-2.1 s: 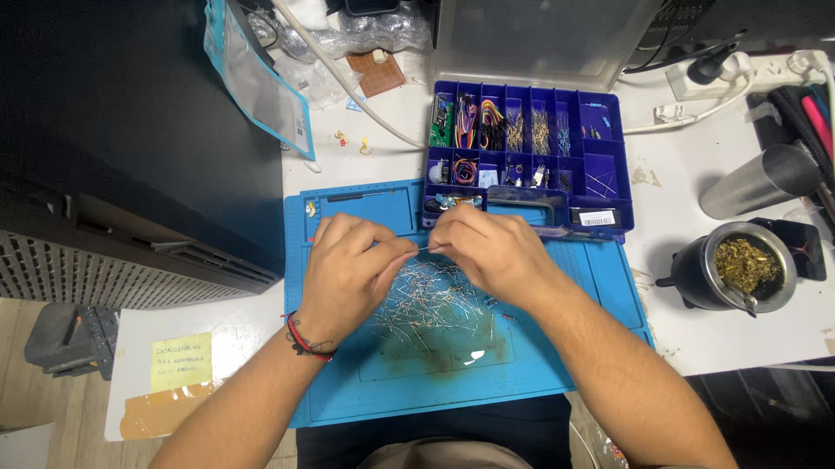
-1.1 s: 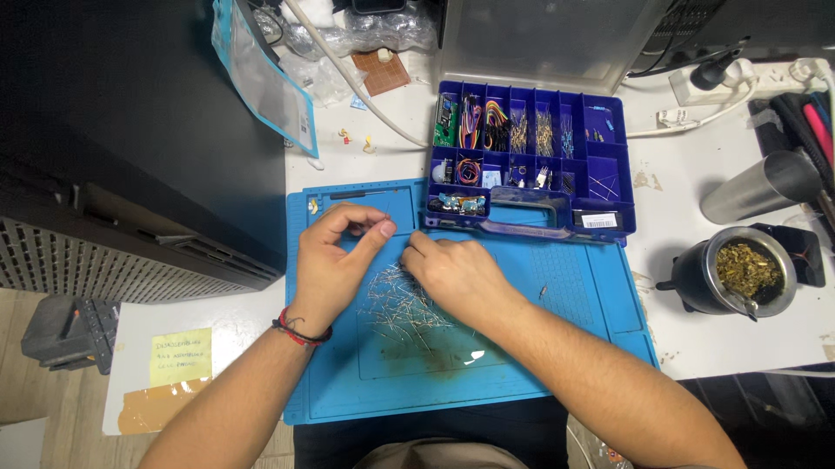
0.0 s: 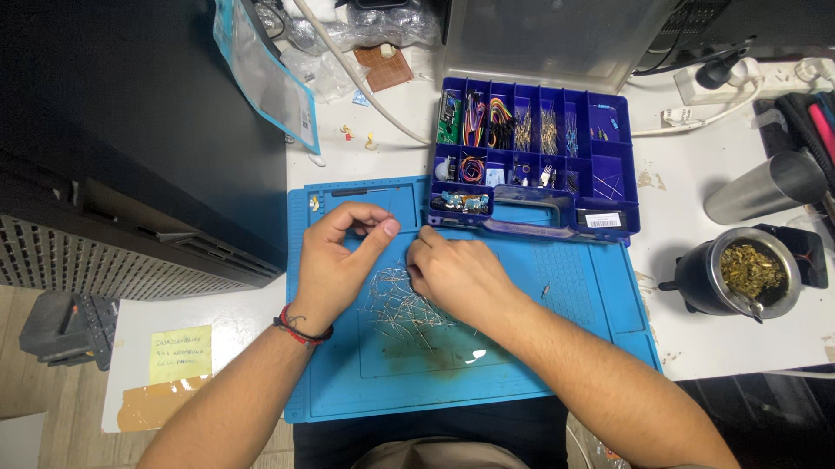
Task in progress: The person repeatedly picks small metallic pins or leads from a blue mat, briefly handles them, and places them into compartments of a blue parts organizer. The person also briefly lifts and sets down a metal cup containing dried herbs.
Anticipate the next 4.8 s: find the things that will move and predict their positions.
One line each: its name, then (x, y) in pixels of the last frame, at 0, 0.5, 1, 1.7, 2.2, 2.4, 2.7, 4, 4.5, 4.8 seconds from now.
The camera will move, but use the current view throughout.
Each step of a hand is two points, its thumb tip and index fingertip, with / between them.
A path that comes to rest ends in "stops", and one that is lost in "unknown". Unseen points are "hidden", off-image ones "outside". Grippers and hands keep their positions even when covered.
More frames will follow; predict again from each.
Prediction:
left hand: (398, 223)/(390, 217) (397, 225)/(386, 219) (397, 225)/(394, 221) (406, 234)/(403, 231) (387, 227)/(398, 225) (400, 236)/(416, 232) (418, 249)/(423, 246) (422, 253)/(424, 251) (421, 253)/(421, 248) (417, 251)/(422, 254)
right hand: (417, 269)/(425, 265) (417, 271)/(421, 269) (427, 263)/(420, 255) (428, 261)/(426, 249) (429, 256)/(427, 245) (427, 253)/(430, 243) (435, 246)/(437, 242) (434, 246)/(433, 249) stops

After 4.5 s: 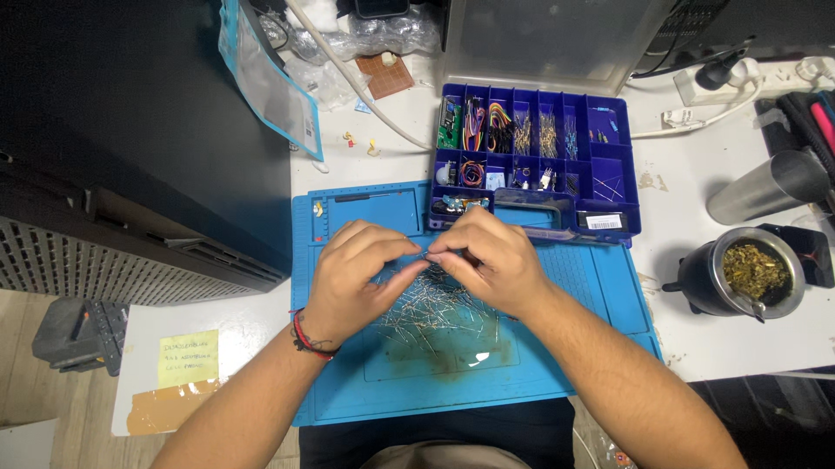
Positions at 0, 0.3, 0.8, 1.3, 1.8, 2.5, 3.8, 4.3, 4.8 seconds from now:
small resistor with wire leads: (428, 257) (427, 259) (426, 257) (426, 260) (423, 255) (426, 254) (420, 234) (425, 241) (430, 235)
left hand: (420, 257)/(420, 251) (416, 255)/(421, 258) (417, 254)/(418, 257) (417, 255)/(418, 260) (410, 252)/(414, 258) (419, 252)/(419, 251) (390, 232)/(406, 231) (410, 246)/(419, 240) (416, 250)/(410, 213)
right hand: (429, 249)/(431, 248) (434, 249)/(432, 252) (431, 249)/(431, 250) (431, 254)/(431, 257) (430, 250)/(430, 251) (432, 247)/(432, 248) (437, 228)/(438, 231) (434, 234)/(432, 238) (441, 236)/(442, 234)

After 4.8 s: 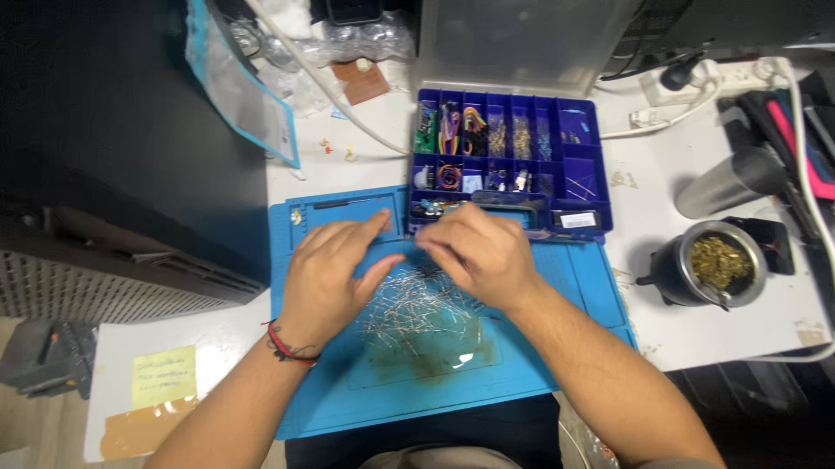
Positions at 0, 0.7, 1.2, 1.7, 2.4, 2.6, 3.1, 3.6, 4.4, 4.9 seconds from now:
small resistor with wire leads: (410, 238) (510, 125) hidden hidden hidden hidden hidden hidden hidden hidden
small resistor with wire leads: hidden hidden hidden hidden hidden (381, 268) (397, 261) (405, 258) (409, 269) (404, 258)
left hand: (397, 254)/(389, 217) (400, 258)/(395, 230) (387, 251)/(394, 236) (363, 268)/(377, 265) (373, 278)/(371, 279) (376, 269)/(372, 271) (391, 267)/(387, 258) (396, 263)/(398, 255) (400, 268)/(403, 266) (395, 262)/(399, 256)
right hand: (420, 239)/(421, 237) (520, 127)/(520, 125) (509, 145)/(537, 114) (449, 206)/(458, 199) (415, 251)/(415, 246) (414, 254)/(414, 247) (410, 264)/(408, 250) (411, 259)/(417, 259) (409, 269)/(419, 269) (411, 256)/(415, 258)

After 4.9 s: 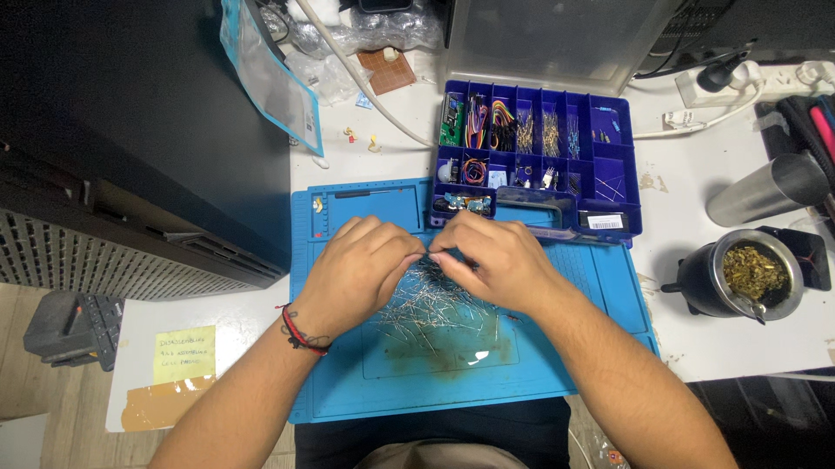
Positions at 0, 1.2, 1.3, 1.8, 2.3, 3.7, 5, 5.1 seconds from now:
small resistor with wire leads: (427, 253) (544, 141) (557, 132) hidden hidden hidden hidden hidden
left hand: (417, 256)/(421, 250) (411, 261)/(413, 259) (410, 261)/(411, 262) (420, 259)/(411, 262) (420, 265)/(407, 264) (420, 255)/(424, 247) (409, 254)/(414, 249) (406, 255)/(413, 250)
right hand: (434, 251)/(438, 253) (553, 144)/(556, 145) (565, 137)/(569, 136) (562, 135)/(571, 104) (459, 216)/(450, 203) (434, 251)/(441, 251) (551, 141)/(560, 126) (530, 155)/(532, 141)

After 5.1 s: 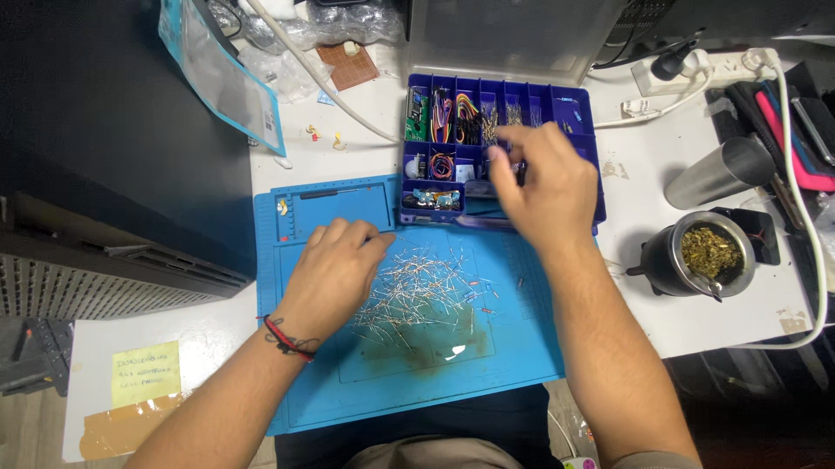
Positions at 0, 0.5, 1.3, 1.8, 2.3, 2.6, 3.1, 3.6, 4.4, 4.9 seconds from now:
left hand: (378, 254)/(385, 248) (385, 242)/(391, 246) (397, 248)/(390, 250) (394, 248)/(396, 253) (395, 251)/(400, 245) (394, 252)/(399, 247) (393, 251)/(398, 246) (397, 256)/(399, 251) (389, 252)/(385, 252) (396, 250)/(398, 246)
right hand: (496, 147)/(497, 133) (455, 179)/(452, 173) (429, 217)/(425, 207) (404, 250)/(399, 245) (407, 246)/(413, 249) (406, 242)/(409, 247) (407, 248)/(408, 248) (406, 248)/(410, 249) (409, 246)/(410, 233) (410, 243)/(410, 244)

